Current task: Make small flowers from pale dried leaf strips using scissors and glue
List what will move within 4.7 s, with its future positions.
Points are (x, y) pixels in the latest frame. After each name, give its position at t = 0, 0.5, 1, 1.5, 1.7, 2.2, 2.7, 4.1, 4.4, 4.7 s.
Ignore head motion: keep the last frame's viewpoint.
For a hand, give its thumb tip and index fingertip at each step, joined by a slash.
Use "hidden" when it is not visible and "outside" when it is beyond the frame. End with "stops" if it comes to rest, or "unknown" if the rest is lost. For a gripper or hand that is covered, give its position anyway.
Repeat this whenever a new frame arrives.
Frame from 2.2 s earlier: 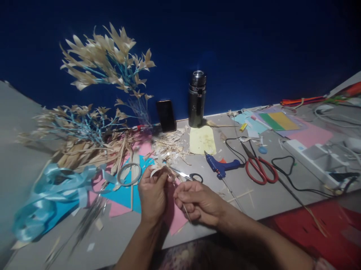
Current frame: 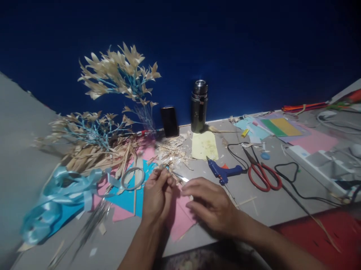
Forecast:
small pale dried-leaf flower: (166, 168) (172, 169) (172, 165) (171, 165) (169, 165) (169, 166) (169, 167) (166, 165) (163, 174) (184, 201)
left hand: (171, 169)/(161, 173) (178, 170)/(175, 179) (174, 167)/(171, 173) (171, 169)/(170, 169) (169, 168)/(168, 169) (169, 169)/(168, 169) (168, 169)/(168, 168) (167, 169)/(165, 169) (167, 176)/(162, 184) (180, 199)/(181, 208)
right hand: (190, 202)/(182, 199) (172, 207)/(169, 211) (191, 157)/(191, 162) (180, 180)/(181, 185) (180, 183)/(181, 188) (181, 184)/(182, 190) (180, 185)/(182, 190) (181, 185)/(182, 191) (195, 169)/(190, 169) (197, 168)/(195, 167)

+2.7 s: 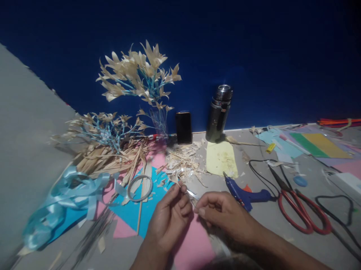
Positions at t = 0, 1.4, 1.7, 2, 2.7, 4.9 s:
small pale dried-leaf flower: (180, 181) (177, 179) (174, 189) (196, 226) (181, 178) (181, 178)
left hand: (181, 185)/(180, 184) (179, 184)/(177, 185) (180, 197)/(173, 204) (192, 226)/(193, 238) (154, 204)/(150, 232) unknown
right hand: (196, 211)/(196, 217) (196, 211)/(196, 218) (212, 189)/(205, 187) (213, 186)/(209, 183) (209, 199)/(212, 204) (227, 169)/(223, 170)

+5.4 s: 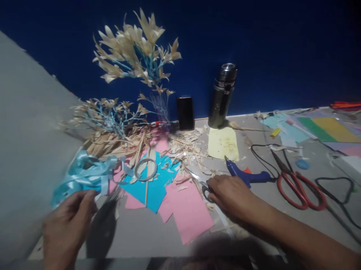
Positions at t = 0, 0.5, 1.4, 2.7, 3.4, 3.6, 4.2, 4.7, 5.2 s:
small black-handled scissors: (203, 186) (204, 186) (197, 199) (213, 175) (216, 165) (214, 163) (206, 177) (216, 175) (220, 167)
roll of white tape: (146, 170) (146, 170) (146, 170) (193, 188) (193, 203) (190, 209) (172, 188) (199, 200) (202, 210)
right hand: (211, 193)/(212, 192) (216, 189)/(220, 197) (205, 210)/(203, 209) (203, 185)/(209, 173) (206, 179)/(211, 170) (206, 178)/(212, 173) (200, 193)/(201, 186) (204, 183)/(206, 179) (205, 180)/(209, 172)

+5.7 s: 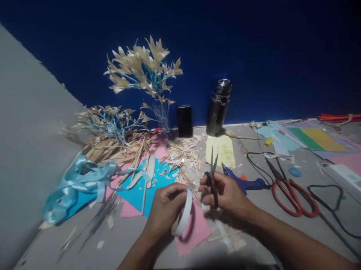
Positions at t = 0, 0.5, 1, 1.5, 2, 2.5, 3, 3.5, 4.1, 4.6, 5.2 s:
small black-handled scissors: (212, 177) (219, 171) (200, 194) (199, 202) (196, 204) (198, 202) (196, 207) (196, 204) (198, 205) (198, 222) (198, 222)
roll of white tape: (183, 213) (186, 224) (161, 212) (170, 220) (166, 219) (142, 198) stops
short strip of white tape: hidden hidden hidden hidden hidden hidden (177, 195) (174, 227) (179, 212) (182, 203) (198, 209)
left hand: (191, 192)/(191, 195) (201, 201)/(202, 205) (179, 192)/(173, 191) (181, 194)/(180, 198) (181, 197)/(177, 201) (140, 184)/(143, 178) (180, 184)/(177, 192) (175, 213)/(174, 223) (189, 206)/(196, 218) (184, 190)/(182, 201) (202, 207)/(197, 213)
right hand: (199, 202)/(202, 185) (203, 187)/(206, 180) (201, 220)/(208, 209) (198, 226)/(212, 215) (195, 227)/(209, 220) (196, 218)/(206, 218) (197, 224)/(209, 222) (200, 213)/(206, 212) (200, 219)/(204, 221) (198, 199)/(196, 203) (200, 198)/(205, 207)

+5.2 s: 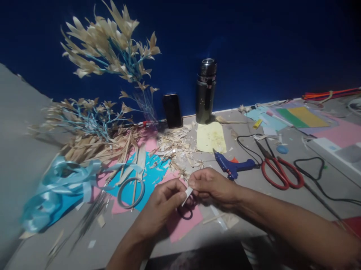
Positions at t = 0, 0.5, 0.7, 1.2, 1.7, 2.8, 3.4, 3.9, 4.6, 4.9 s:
short strip of white tape: (187, 195) (187, 183) (186, 183) (188, 192) (189, 192) (189, 196) stops
left hand: (191, 193)/(187, 200) (186, 191)/(183, 194) (183, 188)/(180, 196) (192, 192)/(190, 201) (193, 193)/(190, 198) (192, 196)/(190, 205) (192, 192)/(190, 202) (192, 190)/(189, 200) (189, 193)/(186, 202) (189, 192)/(186, 203)
right hand: (188, 184)/(195, 192) (190, 172)/(197, 179) (190, 172)/(193, 180) (185, 192)/(192, 195) (184, 189)/(193, 194) (185, 193)/(193, 197) (185, 190)/(192, 195) (187, 192)/(192, 195) (187, 192)/(192, 198) (189, 193)/(194, 198)

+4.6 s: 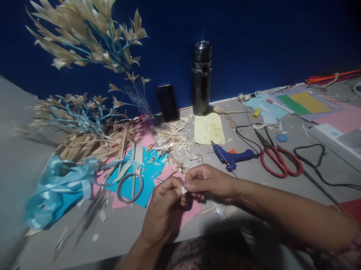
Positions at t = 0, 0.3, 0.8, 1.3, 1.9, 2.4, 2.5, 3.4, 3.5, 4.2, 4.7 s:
short strip of white tape: (184, 191) (184, 189) (180, 182) (185, 186) (189, 188) (189, 188) (189, 188) hidden hidden (184, 188) (185, 189)
left hand: (185, 187)/(182, 196) (185, 187)/(182, 197) (177, 185)/(174, 196) (179, 184)/(182, 195) (184, 186)/(187, 199) (185, 186)/(188, 199) (184, 186)/(188, 198) (184, 186)/(186, 192) (185, 187)/(186, 194) (185, 188)/(184, 195) (186, 189)/(185, 197)
right hand: (182, 186)/(189, 192) (184, 187)/(190, 192) (184, 177)/(189, 181) (187, 182)/(186, 188) (194, 185)/(192, 191) (195, 186)/(193, 193) (195, 186)/(193, 194) (188, 185)/(191, 191) (188, 186)/(191, 191) (191, 188)/(188, 195) (190, 188)/(189, 194)

